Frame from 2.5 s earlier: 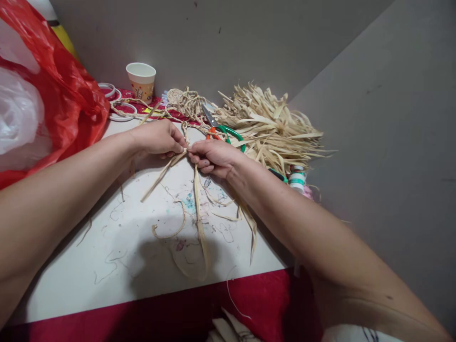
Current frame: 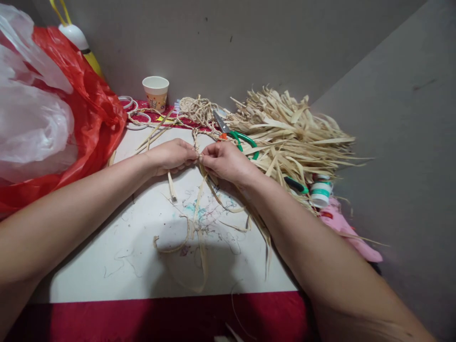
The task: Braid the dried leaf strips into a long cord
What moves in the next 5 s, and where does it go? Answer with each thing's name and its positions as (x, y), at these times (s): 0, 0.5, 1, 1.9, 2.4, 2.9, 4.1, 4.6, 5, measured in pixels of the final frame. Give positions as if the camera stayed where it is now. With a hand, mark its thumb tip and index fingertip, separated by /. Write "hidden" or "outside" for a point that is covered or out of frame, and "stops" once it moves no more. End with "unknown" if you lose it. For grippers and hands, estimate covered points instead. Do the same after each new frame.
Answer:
left hand: (199, 160)/(192, 161) (199, 159)/(194, 163) (199, 161)/(195, 164) (200, 157)/(194, 157) (201, 155)/(196, 157) (195, 155)/(191, 162) (193, 147)/(196, 154) (198, 157)/(200, 164) (194, 157)/(198, 165)
right hand: (199, 161)/(203, 166) (202, 166)/(200, 162) (200, 162)/(203, 165) (214, 139)/(214, 150) (198, 151)/(208, 162) (198, 160)/(201, 165) (200, 154)/(204, 158) (198, 159)/(204, 161) (199, 159)/(203, 166)

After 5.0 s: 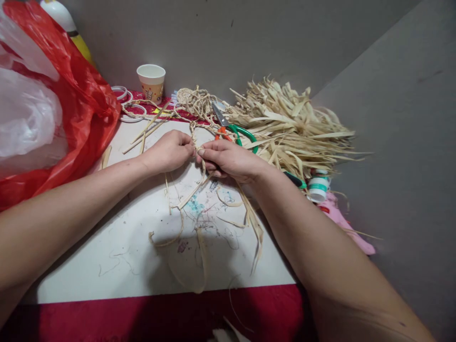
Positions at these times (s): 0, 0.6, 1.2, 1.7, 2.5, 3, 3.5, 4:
broad dried leaf strip: hidden hidden hidden hidden hidden hidden (312, 140) (361, 97)
left hand: (191, 151)/(196, 160) (196, 154)/(193, 159) (195, 153)/(189, 157) (194, 151)/(184, 151) (194, 151)/(184, 155) stops
right hand: (197, 154)/(201, 160) (196, 157)/(203, 163) (195, 160)/(196, 167) (202, 148)/(204, 158) outside/(287, 23) (286, 74)/(287, 83) (304, 140)/(300, 141) (350, 113)/(353, 110)

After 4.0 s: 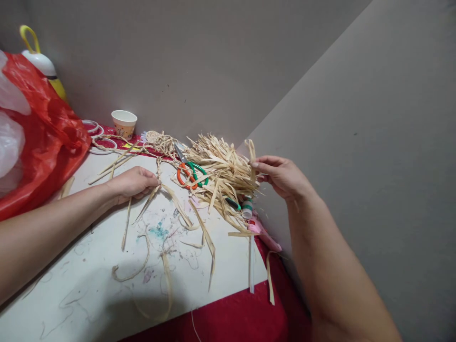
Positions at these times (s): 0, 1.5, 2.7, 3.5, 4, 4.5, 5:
broad dried leaf strip: (252, 160) hidden hidden (236, 186) stops
tapered dried leaf strip: hidden (214, 183) (204, 200) (175, 225) (161, 226) (162, 225) (156, 219)
right hand: (251, 166)/(253, 164) (218, 178)/(212, 174) (212, 153)/(210, 173) (160, 196)/(159, 207) (153, 192)/(152, 204) (158, 195)/(154, 202) (156, 191)/(151, 198)

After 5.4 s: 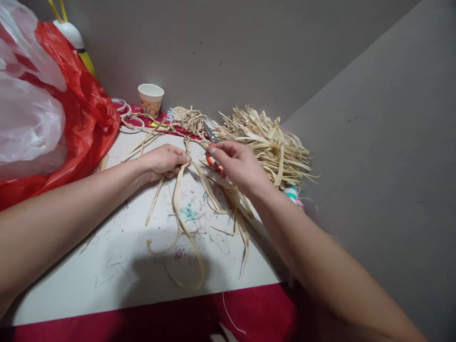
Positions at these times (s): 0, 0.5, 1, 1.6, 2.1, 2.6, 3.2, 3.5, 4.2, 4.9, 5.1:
left hand: (192, 162)/(186, 164) (193, 160)/(188, 163) (188, 160)/(184, 163) (189, 162)/(187, 166) (187, 169)/(186, 174) (189, 157)/(189, 164) (193, 166)/(194, 170) (187, 168)/(191, 174) (196, 168)/(190, 171) stops
right hand: (209, 150)/(206, 155) (184, 159)/(198, 168) (185, 161)/(198, 172) (190, 162)/(190, 167) (191, 162)/(196, 166) (191, 164)/(196, 167) (190, 164)/(196, 169) (190, 165)/(193, 171) (192, 165)/(195, 172) (193, 169)/(194, 171) (194, 168)/(199, 171)

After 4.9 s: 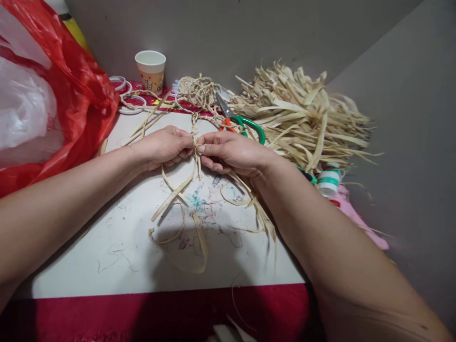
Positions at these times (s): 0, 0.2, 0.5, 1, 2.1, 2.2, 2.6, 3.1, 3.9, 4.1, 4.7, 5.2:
braided leaf cord with loose ends: (196, 139) (196, 139) (196, 138) (196, 139) (195, 141) (195, 140) (193, 135) stops
long curved dried leaf strip: hidden hidden hidden hidden hidden hidden hidden hidden (293, 122) (293, 133) outside (246, 173)
right hand: (197, 151)/(197, 153) (199, 149)/(204, 152) (194, 148)/(204, 156) (190, 162)/(192, 169) (195, 153)/(203, 156) (196, 154)/(202, 156) (239, 121)/(231, 119) (271, 113)/(278, 121) (301, 84)/(312, 80) (287, 89)/(295, 88) outside (243, 163)/(246, 167)

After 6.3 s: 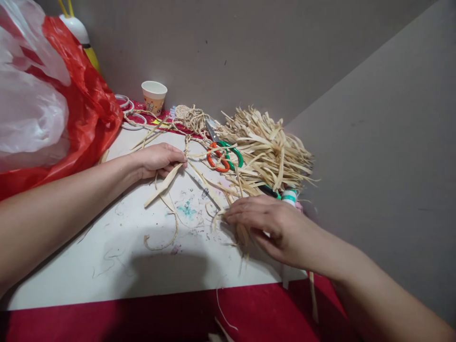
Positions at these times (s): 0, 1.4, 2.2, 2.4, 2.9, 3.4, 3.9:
thin curled dried leaf strip: (218, 216) (199, 188) (202, 185) (200, 184) (198, 185) (202, 178) (197, 178)
right hand: (247, 227)/(225, 229) (196, 176)/(201, 176) (199, 175)/(206, 179) (195, 175)/(203, 179) (183, 173)/(192, 167) (187, 167)/(190, 171) (186, 167)/(193, 171)

